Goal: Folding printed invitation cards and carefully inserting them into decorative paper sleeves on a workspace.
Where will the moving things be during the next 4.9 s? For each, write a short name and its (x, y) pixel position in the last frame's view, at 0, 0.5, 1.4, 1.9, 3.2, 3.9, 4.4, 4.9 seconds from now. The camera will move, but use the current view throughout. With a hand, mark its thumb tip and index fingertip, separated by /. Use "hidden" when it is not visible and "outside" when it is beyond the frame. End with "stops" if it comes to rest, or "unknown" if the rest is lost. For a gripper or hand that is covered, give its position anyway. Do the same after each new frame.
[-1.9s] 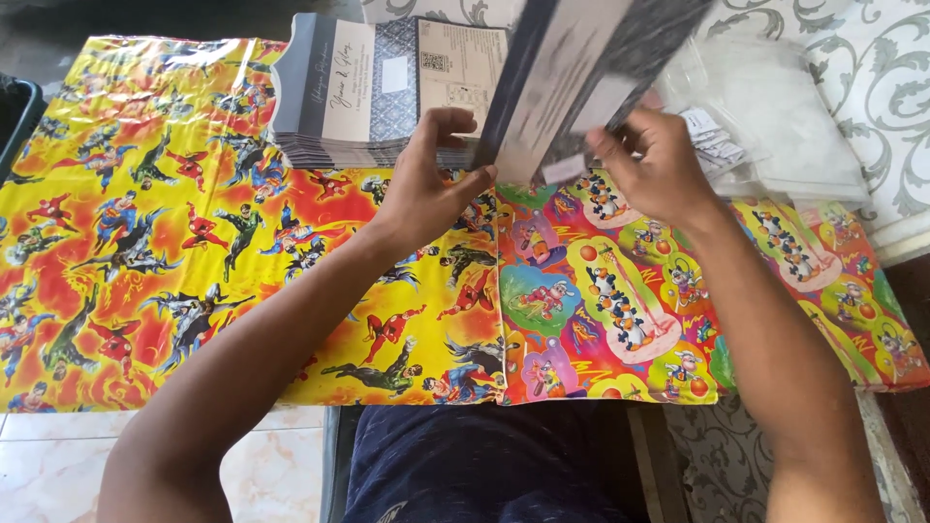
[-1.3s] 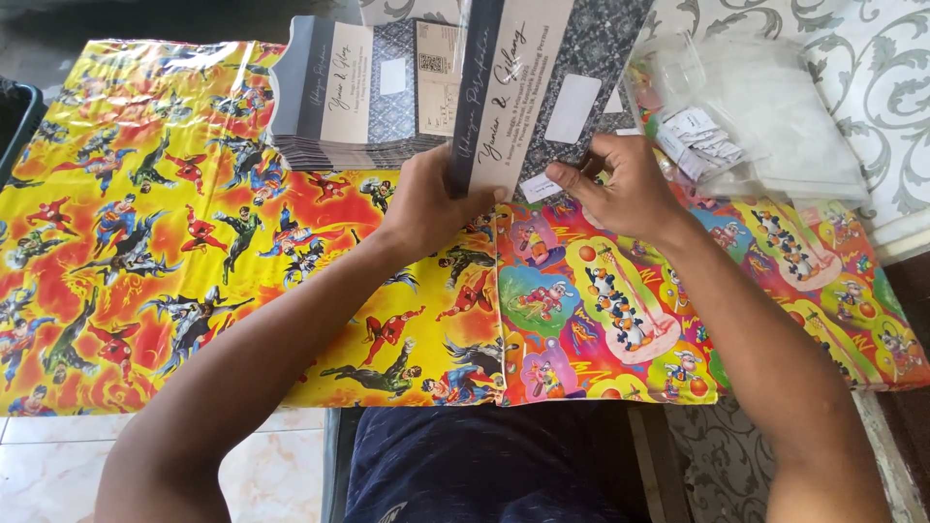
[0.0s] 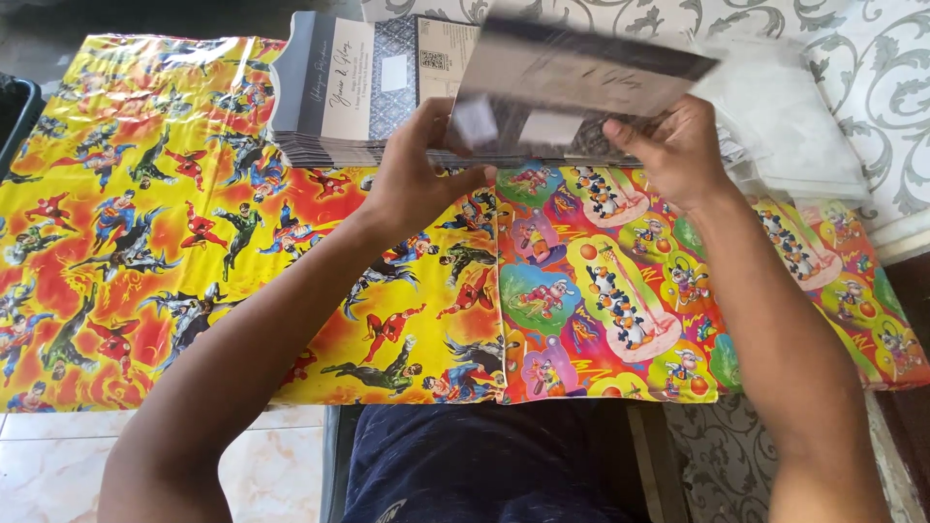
folded invitation in clear plastic sleeve: (574, 90) (566, 84) (546, 92) (547, 78) (531, 68) (529, 69) (553, 71) (558, 73)
left hand: (492, 176)/(470, 122) (469, 143)/(463, 134) (487, 148)/(470, 145) (476, 134)/(472, 127) (498, 168)/(474, 153) (505, 160)/(502, 159) (518, 192)/(503, 185) (512, 168)/(502, 177)
right hand: (602, 128)/(608, 96) (593, 139)/(595, 106) (585, 142)/(587, 104) (604, 117)/(615, 73) (535, 183)/(551, 153) (518, 199)/(536, 182) (560, 148)/(567, 175) (567, 128)/(572, 153)

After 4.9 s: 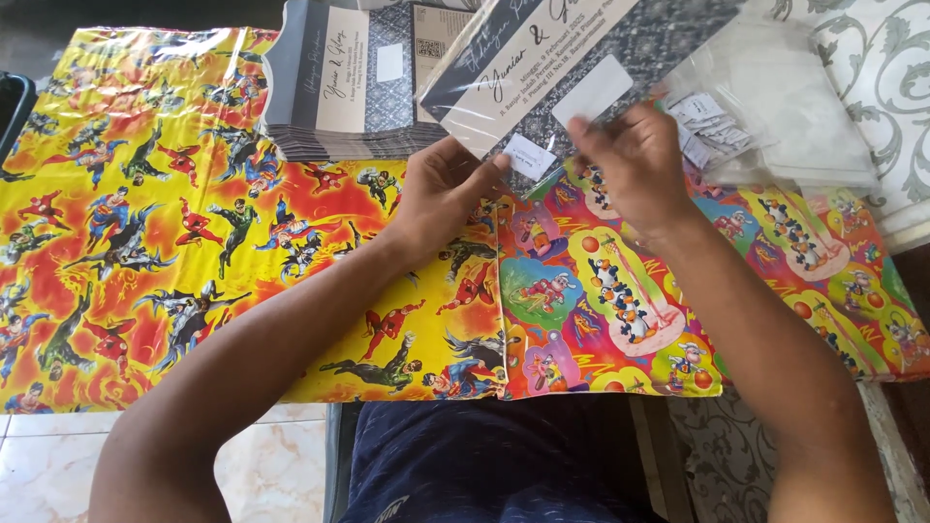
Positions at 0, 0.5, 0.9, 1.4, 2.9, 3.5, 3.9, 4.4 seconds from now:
folded invitation in clear plastic sleeve: (559, 61) (566, 76) (574, 70) (558, 80) (556, 131) (534, 80) (531, 67) (606, 57)
left hand: (512, 160)/(503, 169) (491, 155)/(473, 129) (491, 154)/(449, 101) (493, 157)/(459, 109) (469, 131)/(475, 117) (469, 128)/(454, 100) (485, 143)/(464, 117) (508, 188)/(492, 151)
right hand: (569, 118)/(574, 145) (580, 122)/(602, 146) (598, 106)/(619, 127) (585, 131)/(626, 152) (582, 162)/(583, 122) (600, 110)/(635, 36) (540, 176)/(587, 116) (657, 102)/(669, 55)

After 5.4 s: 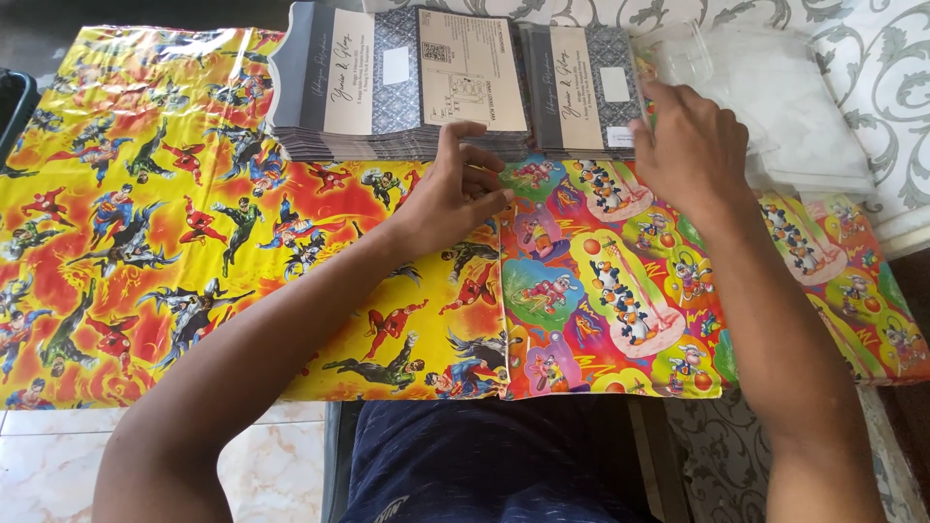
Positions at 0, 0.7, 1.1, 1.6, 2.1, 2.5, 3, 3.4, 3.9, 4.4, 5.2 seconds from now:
navy and cream tri-fold invitation card: (398, 70) (398, 70) (398, 70) (398, 70) (400, 71) (421, 90) (494, 92) (512, 89) (573, 21) (599, 6) (513, 42)
left hand: (513, 197)/(487, 140) (509, 205)/(496, 141) (510, 213)/(525, 198) (439, 136)/(439, 110) (438, 147)/(444, 117) (461, 123)/(468, 126) (486, 132)/(490, 131) (483, 131)/(486, 84) (486, 148)/(489, 68) (496, 158)/(488, 93) (416, 73)/(430, 56)
right hand: (635, 121)/(649, 81) (632, 154)/(628, 126) (626, 156)/(624, 121) (585, 150)/(597, 138) (594, 127)/(599, 130) (574, 141)/(596, 78) (629, 104)/(594, 93) (663, 88)/(618, 82) (706, 54)/(687, 36) (743, 28)/(740, 26) (645, 84)/(660, 42)

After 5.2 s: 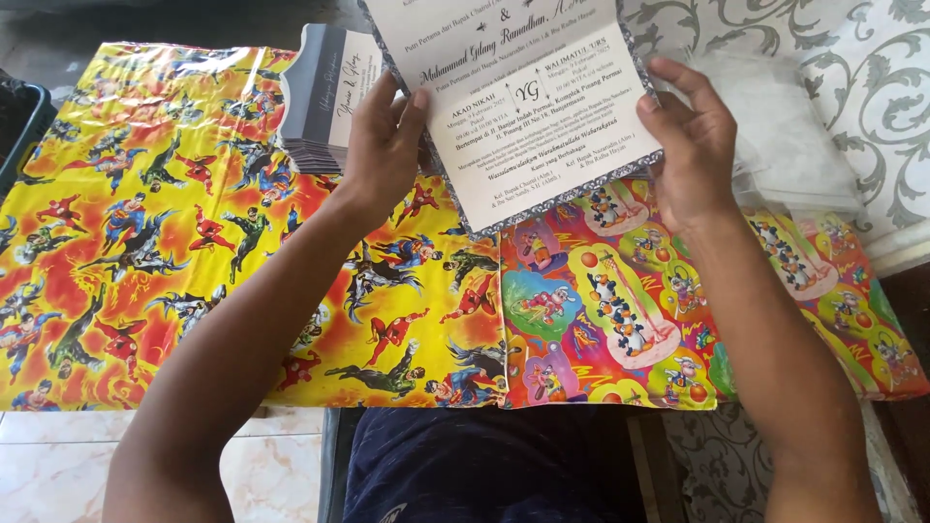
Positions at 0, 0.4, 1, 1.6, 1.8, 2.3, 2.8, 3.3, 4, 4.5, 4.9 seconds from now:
navy and cream tri-fold invitation card: (516, 65) (521, 85) (541, 72) (536, 172) (554, 222) (551, 246) (541, 234) (546, 237) stops
left hand: (424, 92)/(437, 77) (425, 105)/(443, 88) (404, 82)/(461, 103) (464, 149)/(464, 130) (476, 195)/(488, 182) (481, 227)/(490, 199) (479, 211)/(475, 188) stops
right hand: (640, 105)/(654, 67) (621, 137)/(624, 95) (617, 122)/(631, 123) (603, 156)/(621, 98) (603, 166)/(603, 126) (584, 190)/(588, 182) (531, 250)/(564, 234) (471, 287)/(509, 268) stops

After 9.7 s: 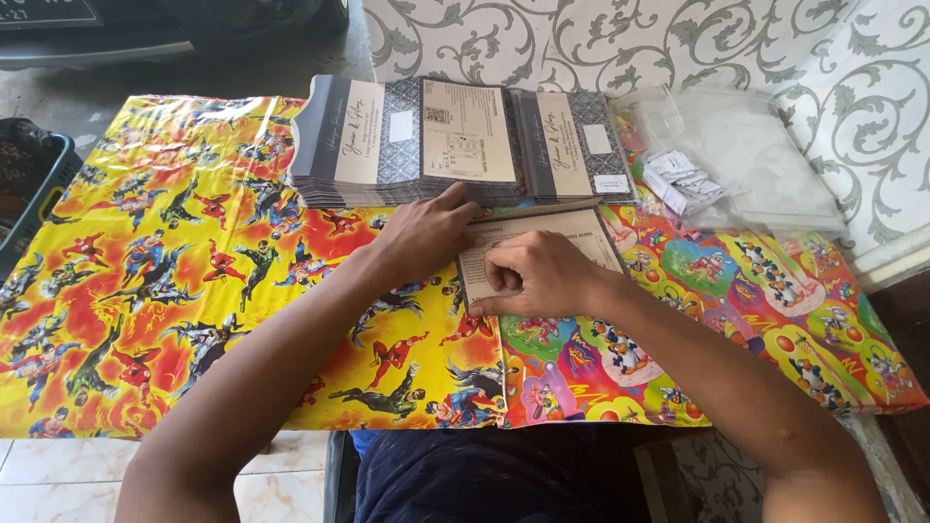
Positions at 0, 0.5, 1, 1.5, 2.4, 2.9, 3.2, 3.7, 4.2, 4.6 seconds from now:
right hand: (471, 313)/(503, 288) (475, 311)/(504, 292) (552, 301)/(559, 284) (640, 296)/(643, 265) (599, 295)/(608, 282) (543, 302)/(555, 292) (497, 307)/(523, 298) (462, 311)/(491, 296) (442, 305)/(482, 294) (447, 309)/(484, 293)

